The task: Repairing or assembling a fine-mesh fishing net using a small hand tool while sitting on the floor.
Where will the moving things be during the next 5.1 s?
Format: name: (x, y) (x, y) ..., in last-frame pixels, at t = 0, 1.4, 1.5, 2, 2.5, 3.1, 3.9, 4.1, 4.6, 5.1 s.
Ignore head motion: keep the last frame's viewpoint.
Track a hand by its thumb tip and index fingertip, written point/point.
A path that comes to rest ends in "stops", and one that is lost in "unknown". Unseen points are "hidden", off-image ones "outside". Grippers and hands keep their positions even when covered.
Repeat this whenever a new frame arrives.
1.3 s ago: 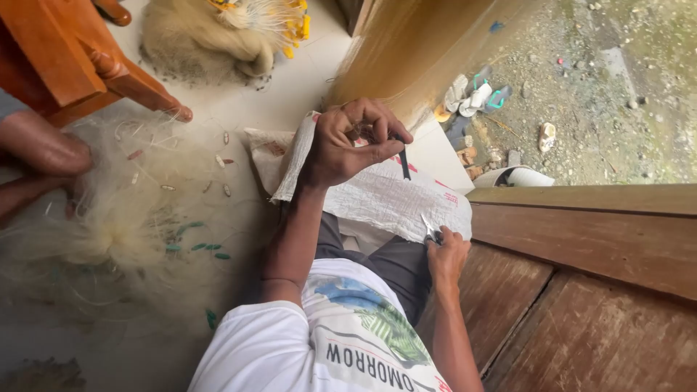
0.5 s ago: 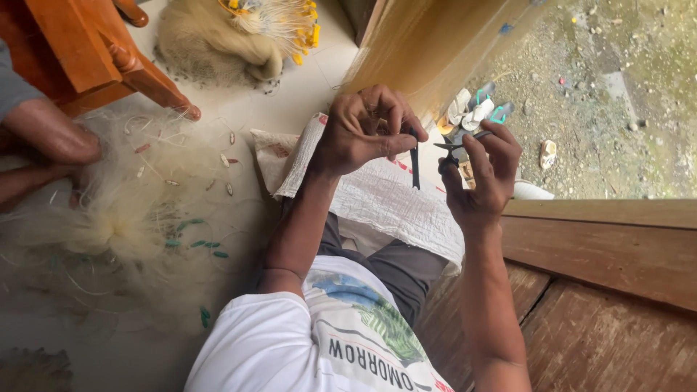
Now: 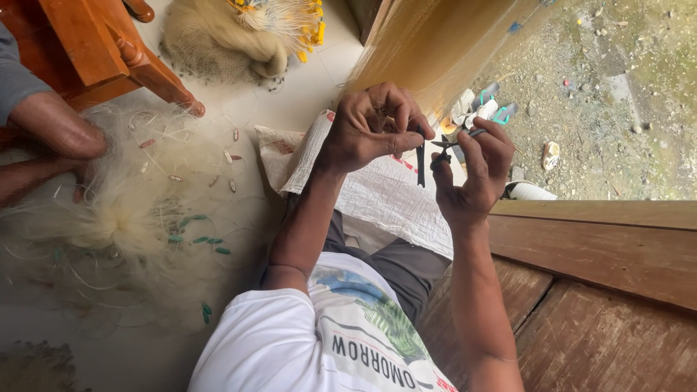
small black-handled scissors: (445, 149) (450, 153) (454, 159) (423, 229) (405, 225) (415, 218) stops
black netting needle: (420, 162) (418, 163) (418, 160) (416, 138) (427, 142) (459, 142) (446, 197) (442, 203) (436, 206) (466, 229)
fine-mesh beige fishing net: (430, 57) (437, 57) (438, 57) (473, 95) (477, 105) (504, 85) (477, 79) (459, 72) (453, 76) (457, 82)
left hand: (420, 140)/(398, 132) (420, 143)/(402, 136) (421, 141)/(402, 132) (411, 112)/(397, 100) (423, 112)/(406, 107) (452, 128)/(430, 119) (410, 112)/(446, 118) (391, 118)/(422, 114) (399, 128)/(435, 124) (418, 149)/(418, 122)
right hand: (434, 151)/(460, 129) (433, 152)/(453, 134) (441, 153)/(466, 135) (419, 238)/(426, 224) (407, 230)/(408, 223) (457, 155)/(490, 134) (428, 183)/(428, 179) (425, 187)/(423, 184) (421, 189)/(422, 195) (450, 216)/(450, 220)

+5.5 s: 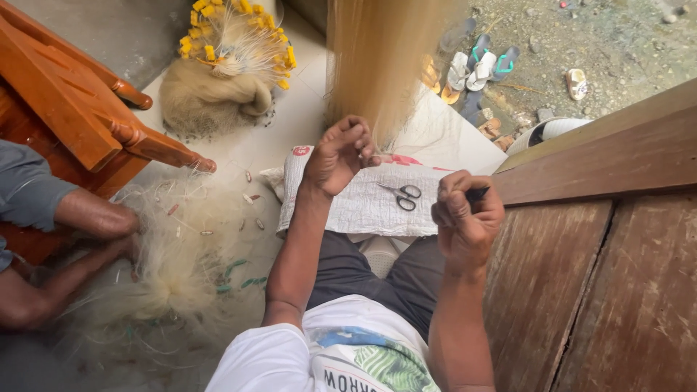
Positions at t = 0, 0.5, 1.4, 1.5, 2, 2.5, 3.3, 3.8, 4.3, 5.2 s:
black netting needle: (475, 195) (516, 157) (341, 268) (329, 278) (300, 317) (355, 364) (575, 386) (518, 374) (462, 363) (408, 280)
fine-mesh beige fishing net: (383, 71) (364, 84) (369, 76) (378, 74) (374, 97) (384, 90) (383, 83) (367, 70) (388, 56) (379, 67)
left hand: (357, 128)/(364, 126) (262, 165)/(275, 164) (219, 179)/(234, 184) (274, 163)/(286, 162) (320, 231)/(332, 234) (356, 211)/(356, 209) (303, 220)/(340, 218) (191, 244)/(193, 205) (330, 157)/(342, 165) (266, 158)/(298, 143)
right hand: (456, 191)/(461, 194) (489, 163)/(495, 156) (315, 259)/(316, 260) (300, 271)/(303, 270) (270, 313)/(264, 306) (317, 356)/(315, 347) (562, 374)/(540, 349) (548, 387)/(533, 382) (434, 356)/(419, 351) (387, 275)/(381, 279)

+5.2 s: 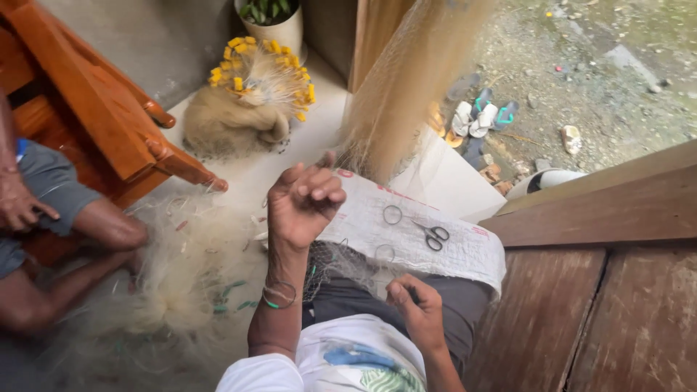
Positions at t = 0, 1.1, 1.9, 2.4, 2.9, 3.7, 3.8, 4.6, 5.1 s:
black netting needle: (414, 295) (505, 307) (440, 286) (437, 269) (418, 161) (355, 233) (373, 204) (328, 125) (368, 125)
fine-mesh beige fishing net: (405, 98) (405, 117) (417, 103) (421, 98) (439, 85) (403, 108) (401, 107) (394, 69) (383, 71)
left hand: (299, 166)/(329, 156) (352, 239)/(364, 225) (341, 151)/(351, 156) (326, 158)/(314, 158) (334, 148)/(356, 136) (334, 146)/(342, 145) (332, 161)/(340, 154) (326, 188)/(337, 158) (344, 185)/(357, 165)
right hand: (394, 289)/(388, 293) (497, 299)/(489, 303) (423, 278)/(417, 289) (414, 261)/(413, 257) (407, 145)/(395, 142) (330, 226)/(330, 223) (343, 196)/(345, 194) (290, 131)/(292, 145) (343, 142)/(342, 146)

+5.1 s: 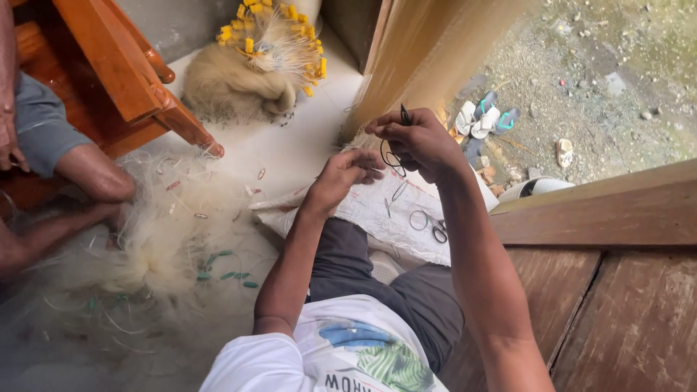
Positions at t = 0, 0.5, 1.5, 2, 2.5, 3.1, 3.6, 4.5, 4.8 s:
black netting needle: (405, 118) (411, 133) (422, 160) (475, 201) (459, 152) (447, 146) (431, 185) (406, 247) (383, 247)
fine-mesh beige fishing net: (425, 65) (420, 82) (453, 76) (451, 82) (449, 63) (454, 63) (428, 74) (427, 76) (420, 76)
left hand: (363, 174)/(379, 155) (345, 143)/(371, 165) (364, 130)/(393, 151) (372, 123)/(399, 152) (374, 129)/(381, 145) (366, 122)/(365, 131) (343, 102)/(356, 107) (352, 100)/(363, 117) (373, 111)/(357, 118)
right hand: (377, 131)/(376, 135) (361, 177)/(349, 176) (402, 153)/(396, 150) (474, 177)/(464, 179) (442, 137)/(445, 142) (441, 134)/(434, 121) (375, 220)/(363, 221) (404, 248)/(402, 236) (366, 254)/(358, 251)

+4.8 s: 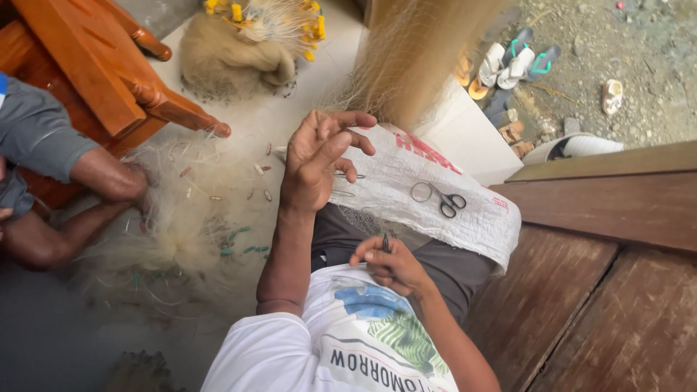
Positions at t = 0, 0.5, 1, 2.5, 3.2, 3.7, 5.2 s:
black netting needle: (386, 247) (420, 210) (475, 151) (506, 179) (491, 191) (494, 206) (515, 183)
fine-mesh beige fishing net: (412, 63) (425, 63) (423, 57) (410, 94) (420, 102) (414, 101) (407, 98)
left hand: (344, 132)/(330, 137) (362, 144)/(341, 151) (349, 144)/(333, 148) (393, 162)/(396, 163) (396, 161)/(399, 164) (385, 149)/(385, 149) (386, 146)/(386, 140)
right hand: (368, 256)/(360, 252) (446, 174)/(443, 159) (445, 133)/(448, 115) (466, 151)/(476, 154) (466, 177)/(463, 159) (471, 184)/(469, 190) (495, 164)/(495, 169)

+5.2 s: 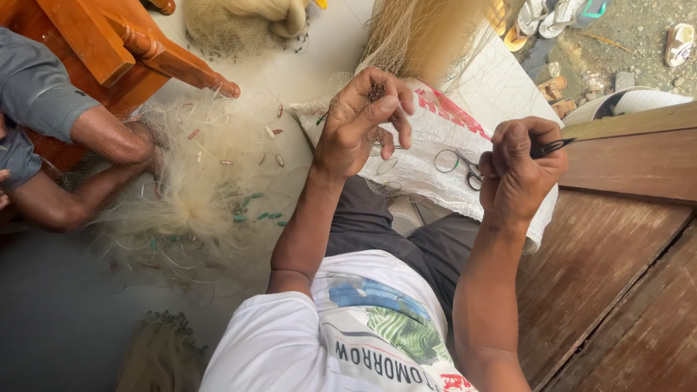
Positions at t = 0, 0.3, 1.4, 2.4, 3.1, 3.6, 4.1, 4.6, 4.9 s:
black netting needle: (546, 149) (542, 131) (488, 126) (463, 126) (454, 122) (459, 127) (466, 188) hidden hidden
fine-mesh beige fishing net: (419, 46) (422, 47) (417, 47) (406, 53) (397, 53) (397, 49) (391, 50) (408, 40) (407, 32)
left hand: (392, 105)/(393, 99) (406, 122)/(405, 120) (393, 110)/(395, 108) (401, 116)/(407, 106) (402, 115)/(400, 104) (400, 112)/(402, 112) (399, 117)/(398, 111) (388, 113)/(387, 105) (390, 106)/(388, 101)
right hand: (523, 126)/(522, 132) (517, 112)/(514, 116) (449, 117)/(448, 116) (426, 116)/(425, 113) (417, 112)/(415, 111) (424, 118)/(422, 110) (466, 191)/(460, 180) (406, 166)/(391, 150) (400, 161)/(394, 144)

